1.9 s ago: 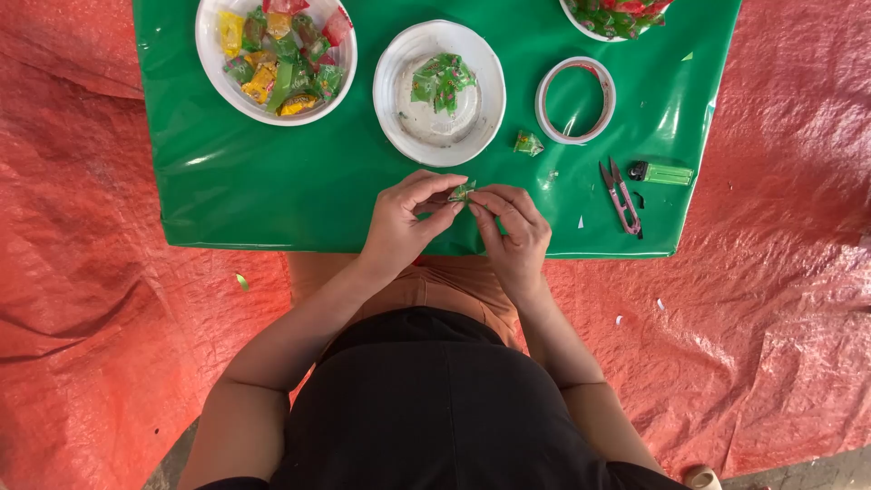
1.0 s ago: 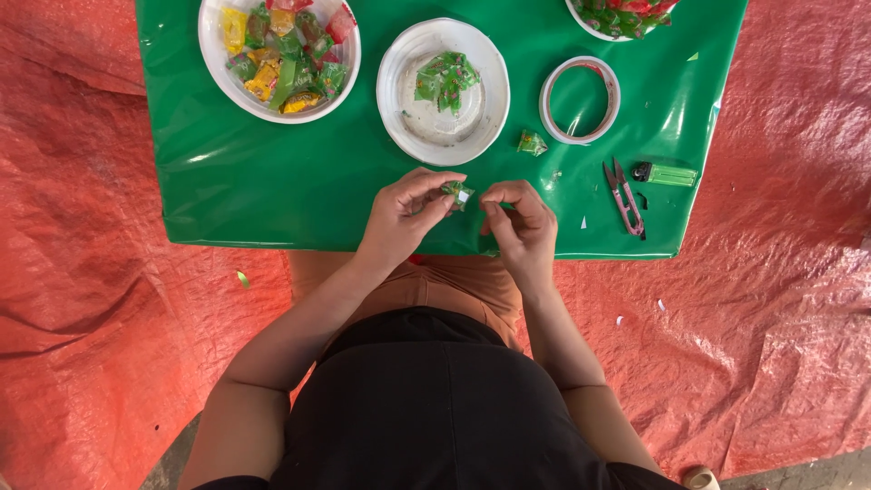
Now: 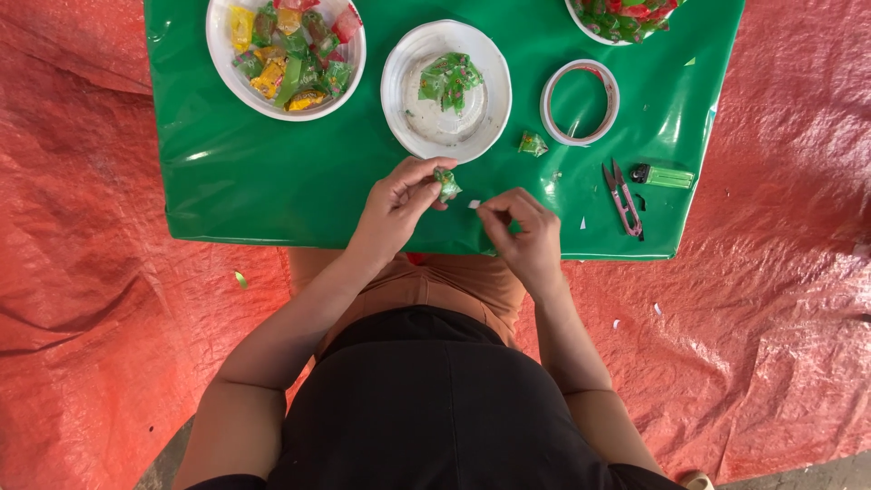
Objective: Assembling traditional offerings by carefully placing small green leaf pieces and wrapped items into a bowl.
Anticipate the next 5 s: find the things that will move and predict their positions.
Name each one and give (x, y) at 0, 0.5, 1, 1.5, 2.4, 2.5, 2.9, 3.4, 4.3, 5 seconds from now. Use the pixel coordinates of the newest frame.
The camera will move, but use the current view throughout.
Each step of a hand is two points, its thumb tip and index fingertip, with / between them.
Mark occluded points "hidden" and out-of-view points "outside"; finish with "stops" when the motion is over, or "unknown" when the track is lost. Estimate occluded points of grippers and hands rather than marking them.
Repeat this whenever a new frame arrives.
green wrapped candy: (446, 184) (461, 212) (458, 209) (464, 220) (482, 164) (480, 153) (455, 137) (439, 128) (435, 129) (442, 124)
white tape backing scrap: (474, 204) hidden hidden hidden (447, 190) stops
left hand: (435, 185)/(445, 162) (453, 214)/(460, 166) (453, 202)/(458, 202) (464, 204)/(473, 203) (432, 184)/(428, 184) (435, 179)/(423, 176) (456, 158)/(406, 63) (454, 150)/(404, 41) (450, 145)/(407, 47) (451, 139)/(406, 42)
right hand: (482, 208)/(485, 212) (472, 206)/(470, 207) (469, 202)/(469, 207) (470, 219)/(473, 200) (492, 168)/(497, 160) (488, 157)/(498, 149) (462, 141)/(476, 125) (447, 131)/(469, 98) (444, 129)/(464, 80) (444, 131)/(483, 81)

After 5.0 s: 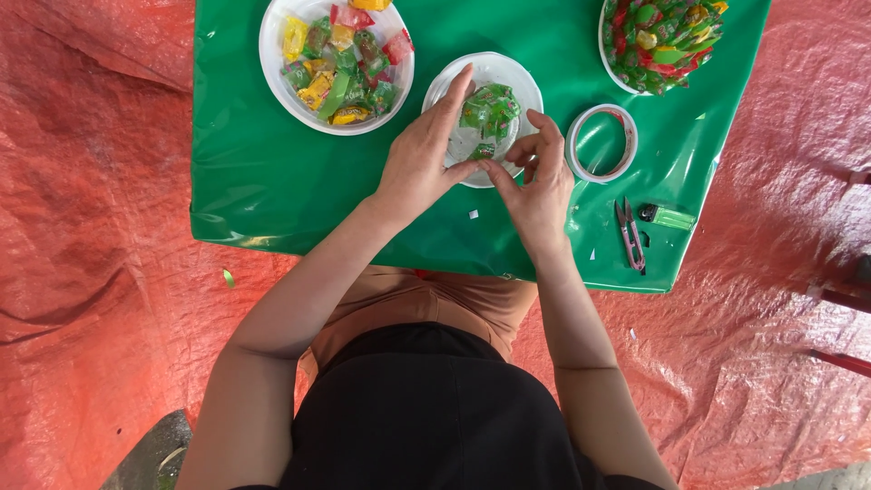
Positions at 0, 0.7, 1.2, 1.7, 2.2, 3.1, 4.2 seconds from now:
green wrapped candy: (558, 175) (558, 175) (558, 175) (558, 175) (558, 175) (558, 175) (541, 203)
left hand: (487, 166)/(467, 76) (494, 164)/(467, 70) (491, 169)/(469, 69) (488, 166)/(466, 70) (494, 162)/(458, 66) (444, 154)/(438, 134) (522, 225)/(527, 193)
right hand: (483, 159)/(528, 118) (488, 159)/(524, 115) (488, 158)/(521, 132) (488, 161)/(515, 152) (507, 166)/(518, 167) (593, 216)/(598, 216) (540, 211)/(556, 192)

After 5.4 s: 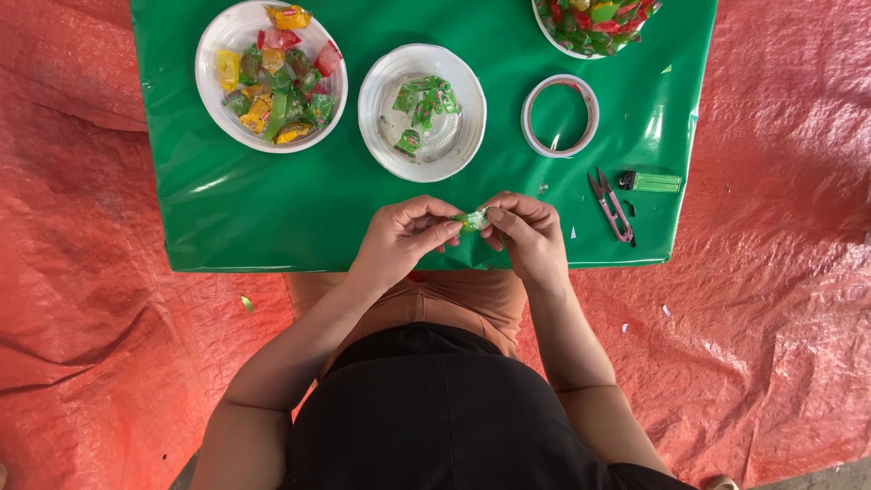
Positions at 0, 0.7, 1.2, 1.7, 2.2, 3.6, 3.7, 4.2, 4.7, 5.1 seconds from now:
green wrapped candy: (474, 220) (465, 209) (481, 187) (481, 187) (481, 187) (481, 187) hidden hidden hidden hidden
green wrapped candy: hidden hidden hidden hidden hidden (383, 100) (402, 170) (401, 201) (398, 196) (396, 194)
bunch of green wrapped candies: (426, 99) (426, 99) (426, 99) (426, 99) (430, 96) (482, 136) (483, 163) (443, 192) (450, 190) (469, 185)
left hand: (458, 228)/(461, 220) (446, 215)/(456, 208) (405, 166)/(400, 166) (387, 122)/(378, 114) (408, 101)/(418, 58) (383, 127)/(387, 98) (405, 196)/(408, 168) (395, 200)/(405, 186) (398, 205)/(401, 185) (391, 204)/(388, 179)
right hand: (489, 214)/(484, 216) (478, 199)/(481, 192) (459, 122)/(452, 97) (442, 106)/(431, 59) (451, 87)/(435, 49) (497, 114)/(488, 115) (492, 145)/(488, 144) (434, 196)/(432, 178) (435, 185)/(434, 179) (443, 187)/(442, 180)

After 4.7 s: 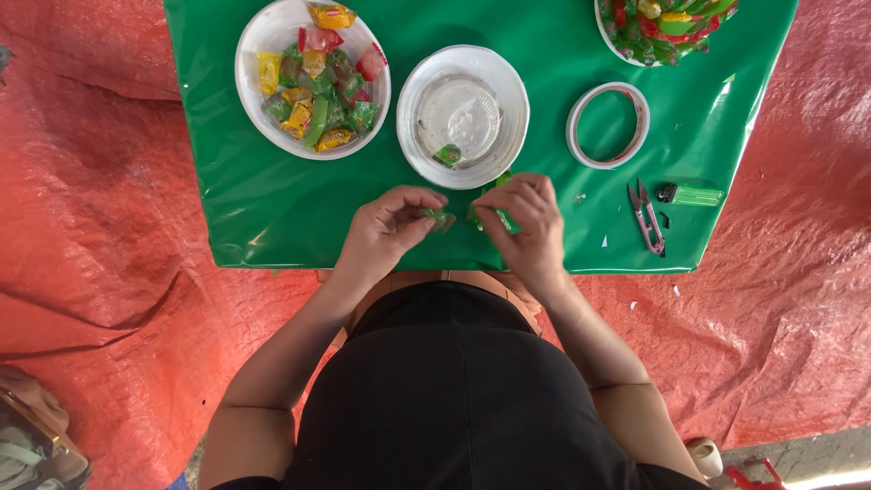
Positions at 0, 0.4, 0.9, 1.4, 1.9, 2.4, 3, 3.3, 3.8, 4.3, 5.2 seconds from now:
green wrapped candy: (438, 218) (436, 213) (461, 224) (490, 220) (540, 207) (564, 209) (575, 218) stops
bunch of green wrapped candies: (490, 212) (510, 212) stops
roll of white tape: (607, 125) (607, 125) (607, 125) (607, 125) (607, 125) (607, 125) (611, 128) (625, 139) (630, 153) stops
pink thread snips: (646, 218) (646, 218) (646, 218) (646, 218) hidden hidden hidden (654, 214) (671, 210) (659, 202) (668, 208)
left hand: (436, 221)/(440, 204) (428, 218)/(427, 194) (448, 228)/(441, 188) (482, 224)/(489, 207) (534, 225)/(537, 186) (546, 207)/(576, 186) (611, 167)/(625, 165) (638, 177)/(657, 167) (639, 183)/(654, 156) (633, 186)/(650, 156) (629, 188)/(651, 160)
right hand: (475, 206)/(474, 202) (483, 208)/(482, 202) (469, 221)/(470, 216) (501, 226)/(500, 223) (632, 195)/(642, 186) (608, 182)/(630, 176) (621, 191)/(635, 181) (643, 224)/(664, 211) (680, 208)/(670, 185) (630, 197)/(638, 176) (632, 198)/(633, 183)

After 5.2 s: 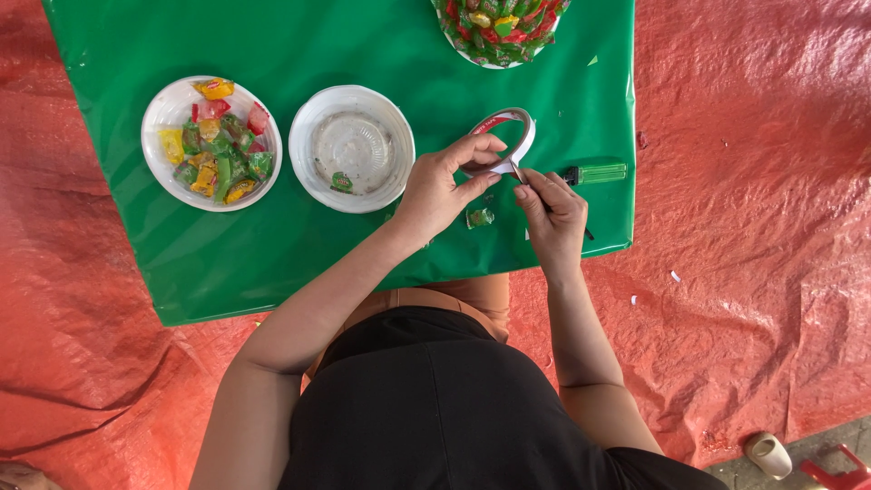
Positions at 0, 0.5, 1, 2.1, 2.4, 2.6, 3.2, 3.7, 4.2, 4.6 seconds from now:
green wrapped candy: (479, 218) (479, 218) (479, 218) (483, 217) (484, 217) (492, 211) (455, 212) (414, 194) (414, 192) (409, 181)
pink thread snips: (531, 186) (531, 202) (537, 209) (529, 211) stops
small piece of white tape: (512, 165) (518, 191) (519, 200) (515, 199) (508, 185) (504, 176) (489, 145) (461, 135) (456, 137) (428, 204)
left hand: (502, 177)/(508, 146) (514, 165)/(513, 166) (508, 177)/(506, 176) (504, 199)/(514, 195) (476, 217)/(476, 206) (485, 222)/(486, 203) (460, 240)/(455, 187) (413, 206)/(412, 177) (416, 213)/(411, 177) (411, 199)/(404, 171)
right hand: (516, 186)/(516, 172) (520, 207)/(531, 188) (533, 206)/(532, 192) (521, 199)/(522, 199) (544, 204)/(546, 205) (537, 210)/(539, 202) (467, 197)/(496, 150) (438, 199)/(470, 141) (436, 198)/(466, 140) (436, 204)/(435, 200)

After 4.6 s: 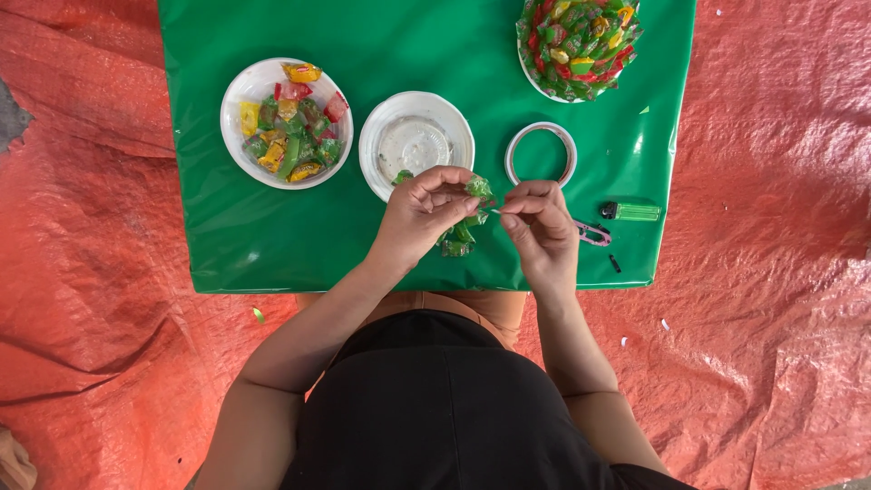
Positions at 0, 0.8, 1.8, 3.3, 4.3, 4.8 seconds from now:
green wrapped candy: (478, 188) (486, 192) (482, 195) (479, 206) (471, 205) (383, 132)
small piece of white tape: (495, 211) (491, 200) hidden hidden (508, 205) (535, 192)
left hand: (476, 204)/(472, 178) (479, 202)/(477, 184) (484, 209)/(483, 181) (474, 207)/(479, 192) (461, 208)/(461, 187) (375, 135)/(378, 115)
right hand: (503, 212)/(504, 208) (500, 201)/(499, 204) (495, 200)/(502, 200) (488, 204)/(487, 206) (511, 209)/(511, 209) (538, 196)/(530, 188)

